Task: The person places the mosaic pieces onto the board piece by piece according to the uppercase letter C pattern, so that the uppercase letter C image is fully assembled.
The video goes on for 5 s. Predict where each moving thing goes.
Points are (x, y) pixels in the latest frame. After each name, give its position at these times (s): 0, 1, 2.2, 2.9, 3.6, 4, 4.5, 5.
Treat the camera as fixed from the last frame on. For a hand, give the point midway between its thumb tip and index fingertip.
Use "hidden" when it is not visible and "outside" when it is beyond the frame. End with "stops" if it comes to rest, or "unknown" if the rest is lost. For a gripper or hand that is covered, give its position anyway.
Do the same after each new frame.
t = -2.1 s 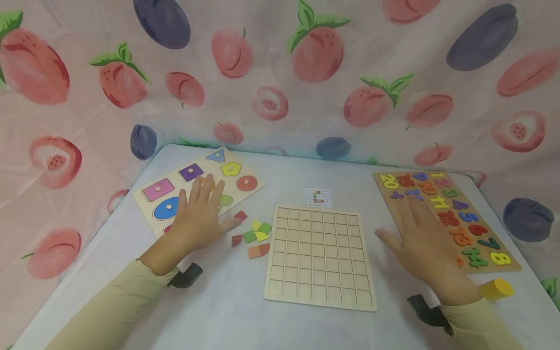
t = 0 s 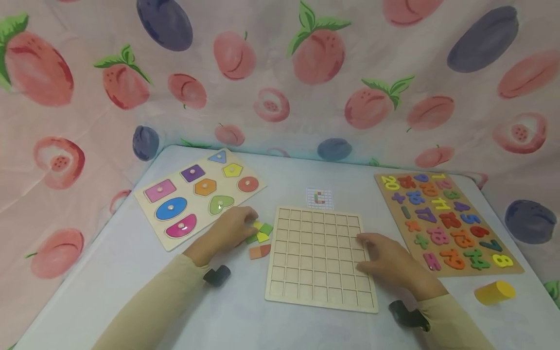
yellow quarter-circle mosaic piece: (258, 225) (257, 222) (257, 220) (273, 222) (294, 226) (302, 226) (307, 225) (308, 226)
left hand: (260, 224) (260, 220) (261, 219) (276, 221) (297, 224) (306, 223) stops

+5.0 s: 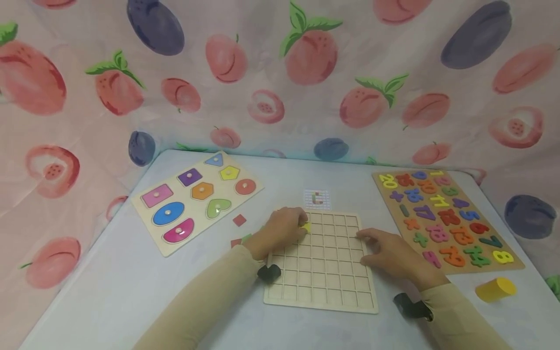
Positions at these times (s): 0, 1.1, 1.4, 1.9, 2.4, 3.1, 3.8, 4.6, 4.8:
red square mosaic piece: (239, 221) (239, 221) (239, 221) (239, 220) (242, 222) (243, 221) (256, 216) (283, 216) (288, 219)
left hand: (307, 225) (260, 221) (249, 221) (243, 220) (245, 220) (245, 219) (257, 213) (284, 214) (290, 216)

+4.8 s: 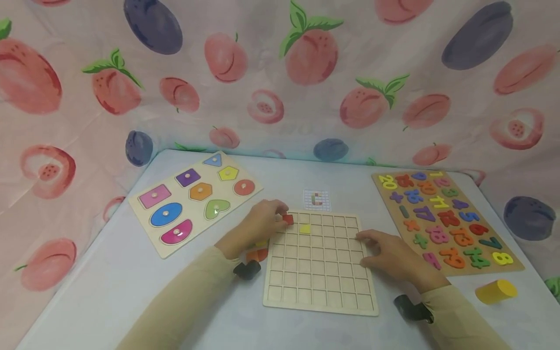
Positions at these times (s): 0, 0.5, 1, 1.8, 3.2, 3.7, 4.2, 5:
red square mosaic piece: (288, 220) (298, 224) (306, 228) (316, 229) stops
left hand: (289, 217) (299, 220) (307, 224) (317, 225) (316, 225) (298, 221) (274, 218) (246, 223)

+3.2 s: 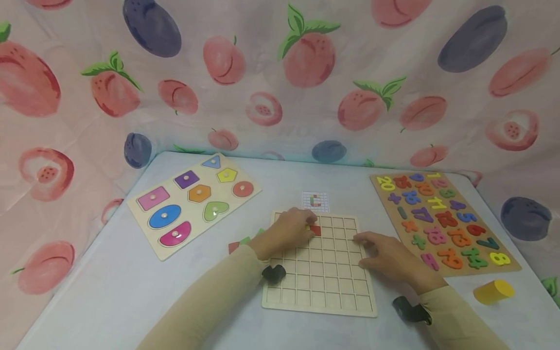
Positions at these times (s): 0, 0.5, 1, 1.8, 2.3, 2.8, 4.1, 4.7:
yellow quarter-circle mosaic piece: (258, 243) (258, 243) (258, 243) (258, 243) (258, 243) (258, 242) (259, 236) (275, 231)
left hand: (315, 227) (297, 222) (272, 220) (245, 225) (250, 235) (258, 238) (260, 234) (276, 230)

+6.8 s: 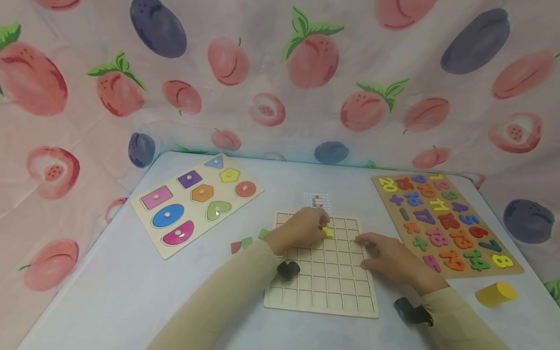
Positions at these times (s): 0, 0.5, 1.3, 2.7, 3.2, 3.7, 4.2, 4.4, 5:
left hand: (328, 227) (329, 228) (329, 228) (286, 221) (271, 226) (264, 231) (264, 231) (265, 231) (266, 226)

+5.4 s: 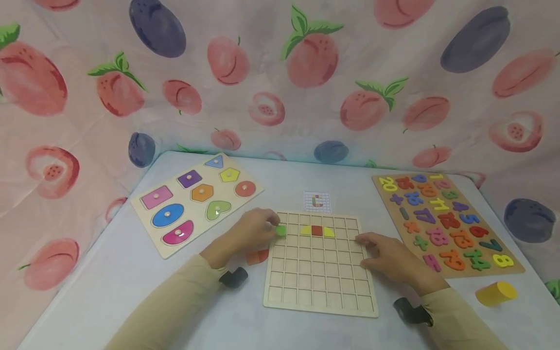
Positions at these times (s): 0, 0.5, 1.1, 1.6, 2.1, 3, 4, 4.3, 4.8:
green square mosaic piece: (280, 230) (291, 236) (295, 238) (298, 239) (300, 240) (305, 240) stops
left hand: (279, 228) (290, 234) (294, 234) (297, 234) (299, 235) (304, 237) stops

